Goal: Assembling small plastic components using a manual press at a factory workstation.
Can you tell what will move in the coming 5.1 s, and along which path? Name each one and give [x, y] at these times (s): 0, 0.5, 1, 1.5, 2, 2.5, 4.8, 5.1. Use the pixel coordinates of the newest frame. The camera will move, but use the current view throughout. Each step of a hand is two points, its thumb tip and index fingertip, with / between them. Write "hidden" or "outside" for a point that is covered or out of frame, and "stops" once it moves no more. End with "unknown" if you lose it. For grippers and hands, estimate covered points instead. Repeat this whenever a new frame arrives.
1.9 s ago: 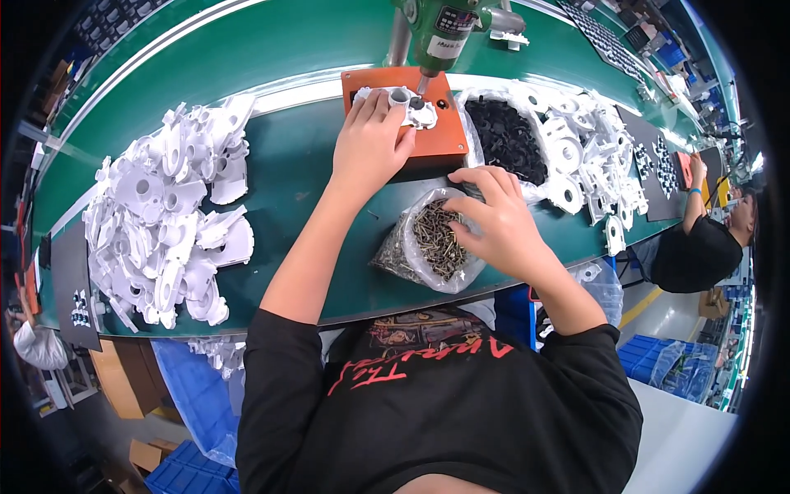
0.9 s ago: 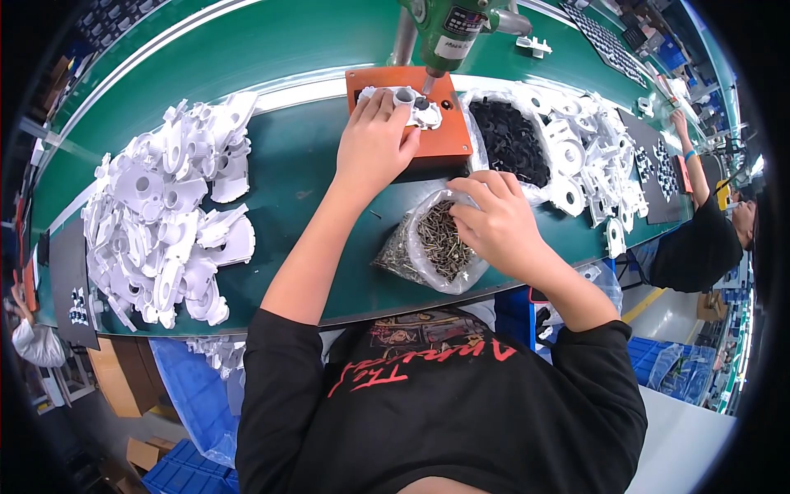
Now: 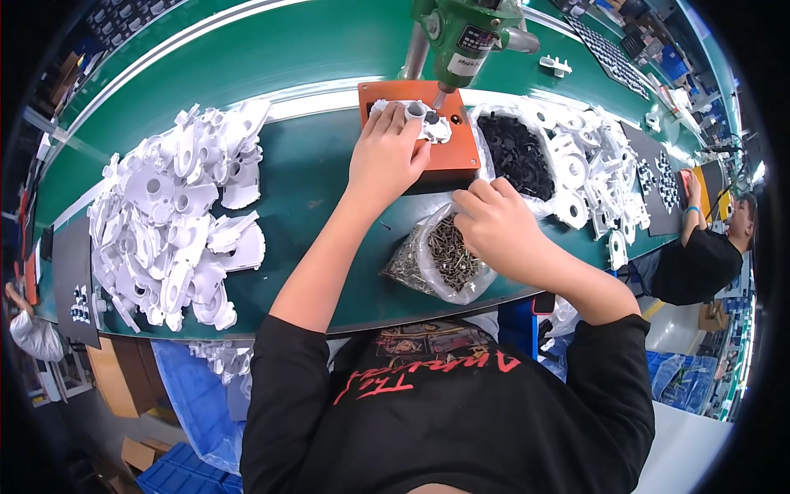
press lever with red knob: hidden hidden hidden hidden hidden hidden [621, 63] [553, 120]
small metal pin: hidden hidden [459, 231] [472, 128] [444, 110] [439, 114] hidden hidden
left hand: [422, 143]/[413, 115] [422, 143]/[412, 120] [422, 141]/[412, 120] [422, 141]/[413, 118] [421, 141]/[412, 126] [421, 142]/[410, 127] [417, 146]/[410, 136] [425, 145]/[416, 134]
right hand: [471, 233]/[472, 226] [468, 235]/[470, 226] [470, 230]/[470, 227] [475, 134]/[475, 132] [453, 104]/[446, 101] [443, 110]/[432, 94] [439, 166]/[476, 221] [508, 240]/[539, 226]

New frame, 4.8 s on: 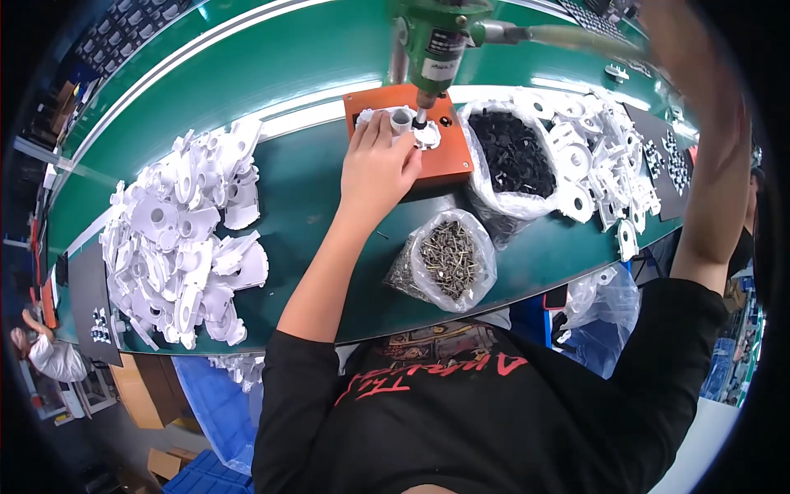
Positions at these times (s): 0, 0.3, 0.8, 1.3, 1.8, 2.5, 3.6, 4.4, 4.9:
white plastic housing assembly: [399, 128] [399, 128] [411, 127] [404, 130] [322, 89] [378, 77] stops
press lever with red knob: [590, 43] [541, 110] [512, 43] outside outside outside hidden hidden hidden
white plastic housing with tube socket: hidden hidden hidden hidden hidden [177, 184] [476, 191] [507, 221] [413, 137]
white plastic cover plate: [576, 203] [576, 203] [576, 203] [576, 203] [576, 203] [575, 194] [574, 266] [567, 255] [445, 155]
left hand: [404, 152]/[396, 143] [412, 150]/[401, 140] [405, 136]/[385, 116] [393, 125]/[376, 103] [335, 82]/[308, 68] [181, 168]/[176, 164] [476, 250]/[455, 212] [495, 276]/[495, 239] [391, 174]/[392, 157]
right hand: [304, 257]/[418, 260] [500, 244]/[533, 226] outside [585, 112]/[582, 90] [547, 212]/[566, 187] [565, 195]/[582, 190] [488, 262]/[502, 203] [488, 266]/[521, 173] [513, 221]/[522, 181]

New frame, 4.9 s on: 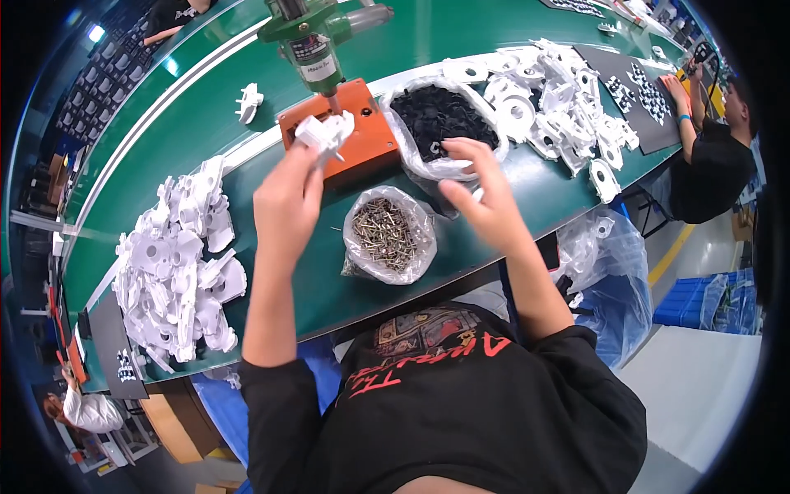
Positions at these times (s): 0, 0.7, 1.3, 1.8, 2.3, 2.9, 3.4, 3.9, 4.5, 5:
small black plastic piece: hidden hidden hidden hidden hidden [417, 112] [337, 119] stops
small metal pin: hidden hidden [374, 208] [402, 158] hidden hidden hidden hidden [341, 111] [334, 114]
left hand: [318, 171]/[314, 156] [330, 144]/[323, 141] [333, 143]/[326, 142] stops
right hand: [445, 185]/[447, 144] [429, 197]/[421, 183] [399, 204]/[399, 199] [427, 152]/[434, 145] [447, 118]/[440, 114] [430, 108]/[427, 104] [348, 108]/[354, 106] [364, 89]/[358, 83] [349, 106]/[353, 101] [346, 108]/[353, 105]

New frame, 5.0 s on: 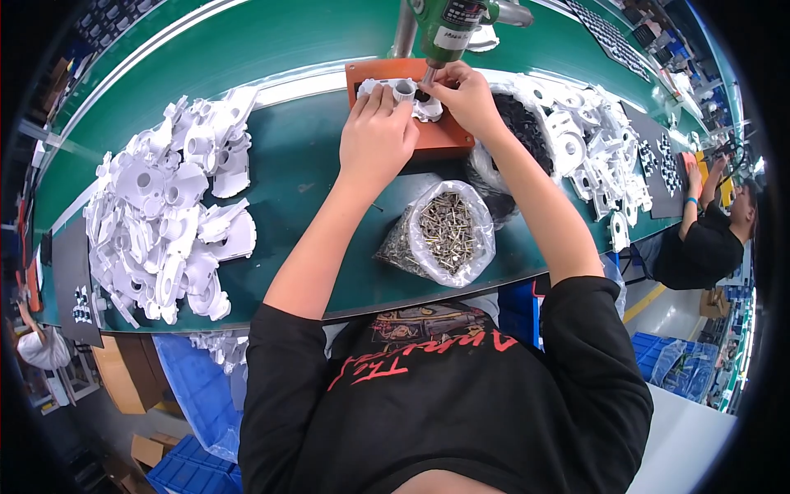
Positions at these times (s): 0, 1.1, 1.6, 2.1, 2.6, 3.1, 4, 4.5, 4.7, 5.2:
press lever with red knob: hidden hidden hidden [571, 42] [547, 88] hidden hidden hidden hidden outside
white plastic housing with tube socket: [402, 100] [402, 100] [402, 100] [402, 100] [402, 100] [391, 95] outside stops
right hand: [423, 84]/[428, 84] [478, 88]/[475, 62] unknown

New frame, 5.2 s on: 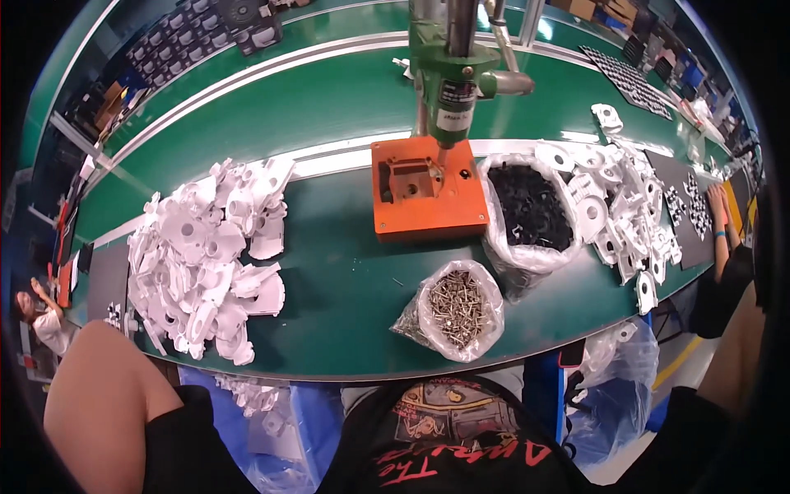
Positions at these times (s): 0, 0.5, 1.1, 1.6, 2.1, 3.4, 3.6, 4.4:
white plastic housing with tube socket: [255, 279] [255, 279] [255, 279] [244, 259] [279, 294] [453, 274] [456, 273] [412, 170]
white plastic cover plate: hidden hidden [587, 207] [580, 189] [577, 217] [487, 280] [481, 284] [424, 181]
left hand: [52, 349]/[41, 261] [65, 427]/[40, 339] [234, 311]/[209, 285] [229, 276]/[224, 257] [265, 301]/[280, 284] [445, 312]/[434, 243] [458, 315]/[454, 246] [404, 195]/[406, 185]
right hand: [662, 75]/[637, 49] [628, 200]/[628, 180] [581, 226]/[592, 213] [577, 226]/[580, 207] [569, 244]/[587, 209] [498, 297]/[500, 223] [485, 299]/[488, 223] [568, 214]/[567, 199]

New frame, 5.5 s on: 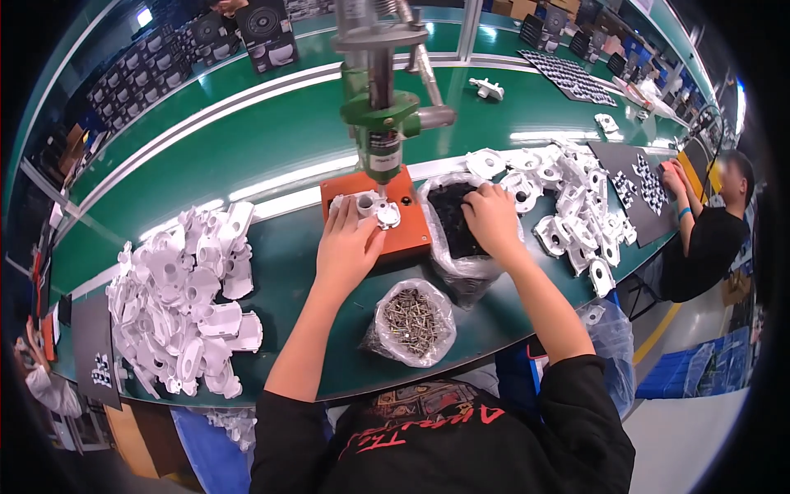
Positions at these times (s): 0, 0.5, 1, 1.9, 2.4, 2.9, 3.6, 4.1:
press lever with red knob: [422, 59] [422, 59] [422, 59] [422, 59] [422, 59] hidden hidden [401, 46]
small black plastic piece: [467, 200] [386, 200] [381, 203] stops
small metal pin: hidden hidden hidden [405, 297] [413, 253] [389, 197] stops
right hand: [465, 205]/[467, 199] [393, 203]/[396, 195] [400, 228]/[387, 211] [419, 306]/[417, 299] [422, 253]/[421, 246] [394, 191]/[397, 192] [396, 187]/[392, 181] outside

